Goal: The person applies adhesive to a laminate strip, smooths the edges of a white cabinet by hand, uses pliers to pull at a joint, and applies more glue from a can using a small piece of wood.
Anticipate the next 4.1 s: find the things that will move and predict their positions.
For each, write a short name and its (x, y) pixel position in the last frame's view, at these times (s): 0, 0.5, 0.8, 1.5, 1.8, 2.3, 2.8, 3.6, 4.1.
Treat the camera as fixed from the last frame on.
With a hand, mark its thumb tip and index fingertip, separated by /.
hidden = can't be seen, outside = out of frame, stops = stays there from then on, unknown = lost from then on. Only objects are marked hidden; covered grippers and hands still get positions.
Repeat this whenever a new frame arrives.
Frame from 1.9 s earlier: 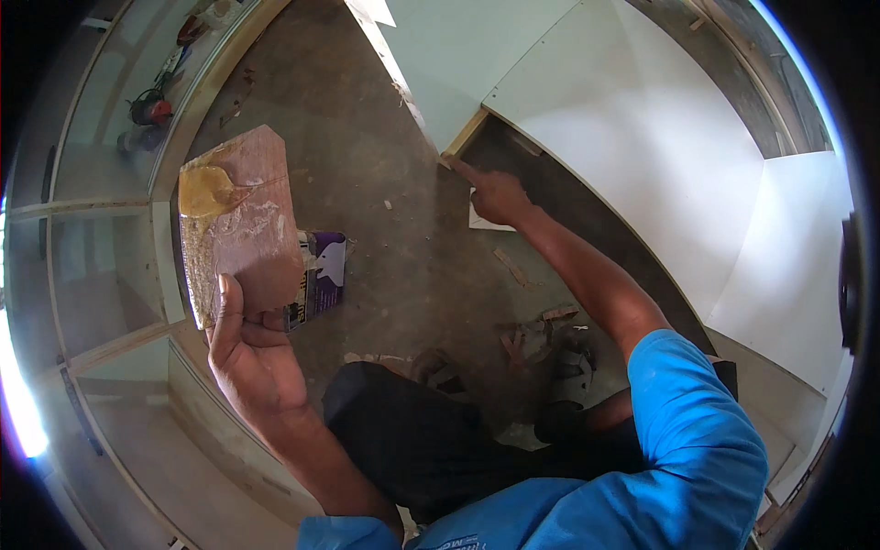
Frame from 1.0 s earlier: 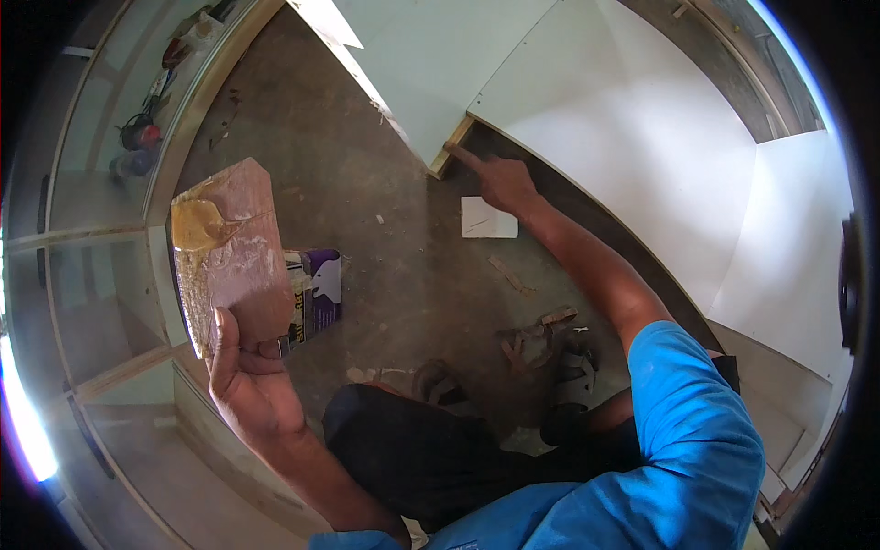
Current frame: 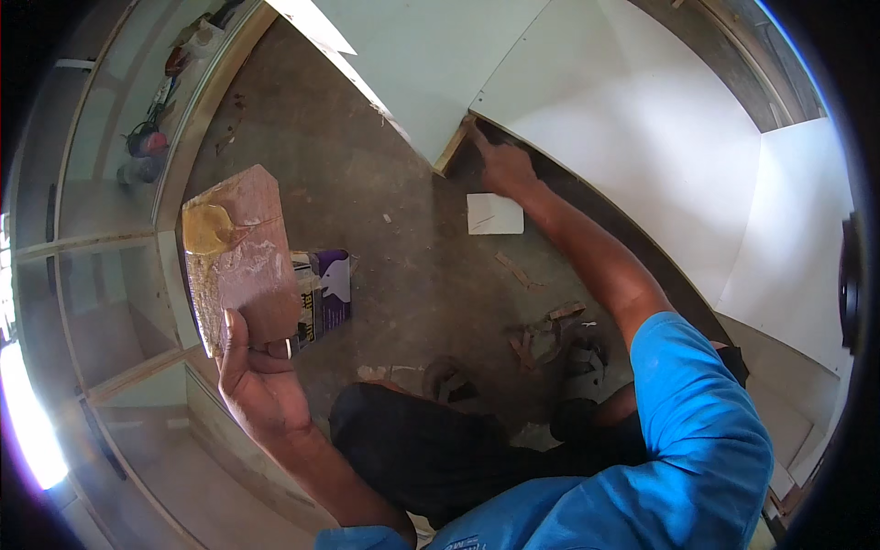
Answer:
brown laminate scrap with glue: (241, 261) (237, 259) (246, 252) (238, 256) (228, 255) (228, 256) (228, 251) (497, 300) (589, 295)
left hand: (228, 321)/(229, 297) (225, 325)/(230, 299) (229, 317)/(233, 293) (224, 315)/(230, 293) (220, 310)/(227, 289) (222, 311)/(227, 285) (221, 309)/(222, 283) (446, 345)/(441, 300) (532, 323)/(538, 267)
right hand: (485, 173)/(466, 124) (473, 195)/(453, 146) (457, 207)/(442, 162) (429, 224)/(433, 180) (476, 169)/(472, 120) (484, 181)/(466, 131) (480, 184)/(466, 130) (655, 315)/(622, 266) (667, 381)/(652, 339)

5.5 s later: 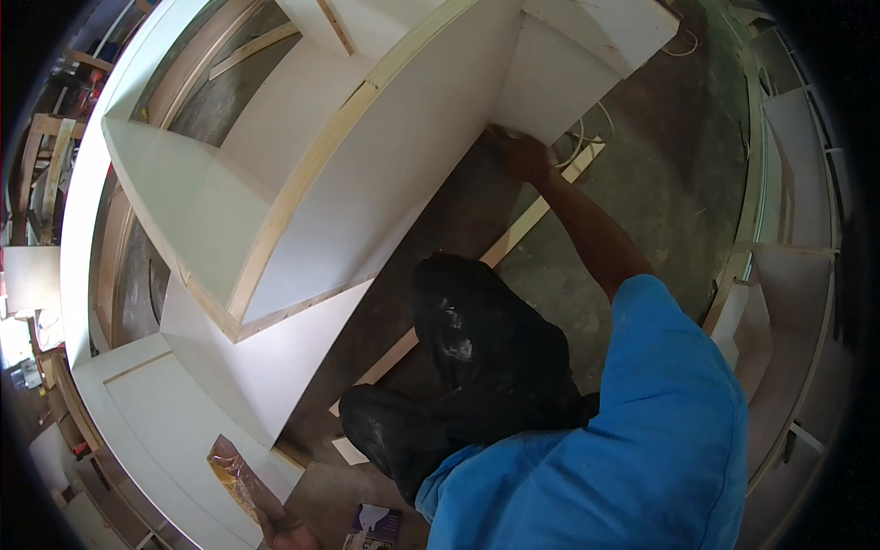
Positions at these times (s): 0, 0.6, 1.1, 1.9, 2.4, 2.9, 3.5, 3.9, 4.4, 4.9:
brown laminate scrap with glue: (243, 480) (246, 460) (248, 444) (241, 430) (241, 432) (237, 426) (239, 415) (233, 424) (239, 440) (235, 439)
left hand: (262, 519)/(250, 484) (257, 495)/(263, 465) (255, 484)/(258, 456) (242, 471)/(244, 448) (243, 470)/(246, 442) (238, 466)/(244, 442) (240, 456)/(249, 434) (234, 466)/(238, 443) (257, 483)/(249, 459) (243, 486)/(246, 460)
right hand: (509, 152)/(489, 126) (500, 160)/(492, 125) (545, 205)/(547, 161) (519, 200)/(539, 157) (524, 200)/(538, 156) (483, 165)/(501, 125) (508, 193)/(545, 162) (519, 170)/(518, 132) (571, 196)/(545, 159) (531, 213)/(532, 167)

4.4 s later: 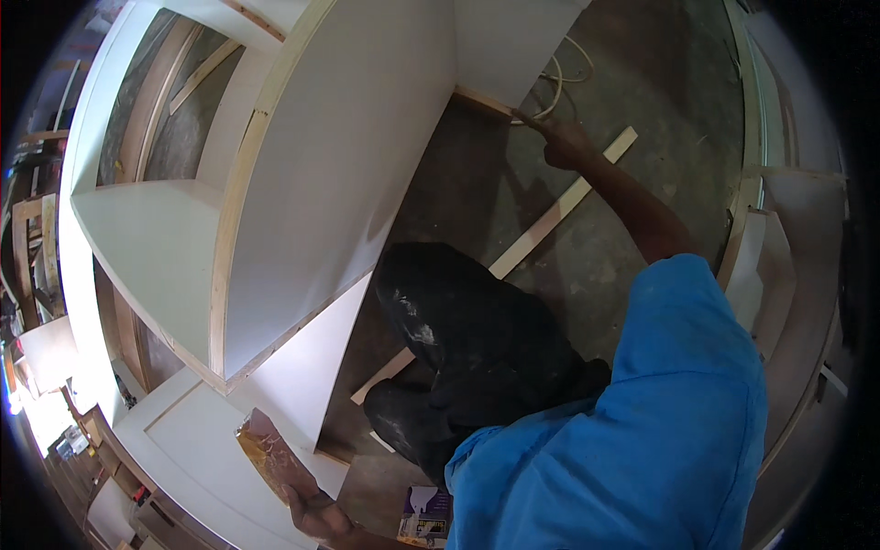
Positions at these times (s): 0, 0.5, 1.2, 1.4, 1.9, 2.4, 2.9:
left hand: (297, 493)/(287, 471) (286, 497)/(285, 472) (278, 494)/(274, 469) (282, 497)/(279, 470) (282, 499)/(280, 473) (287, 499)/(283, 475) (282, 508)/(283, 477)
right hand: (555, 146)/(519, 112) (516, 171)/(507, 124) (497, 154)/(502, 106) (462, 143)/(478, 95) (456, 134)/(459, 89) (532, 172)/(536, 126) (518, 167)/(516, 122)

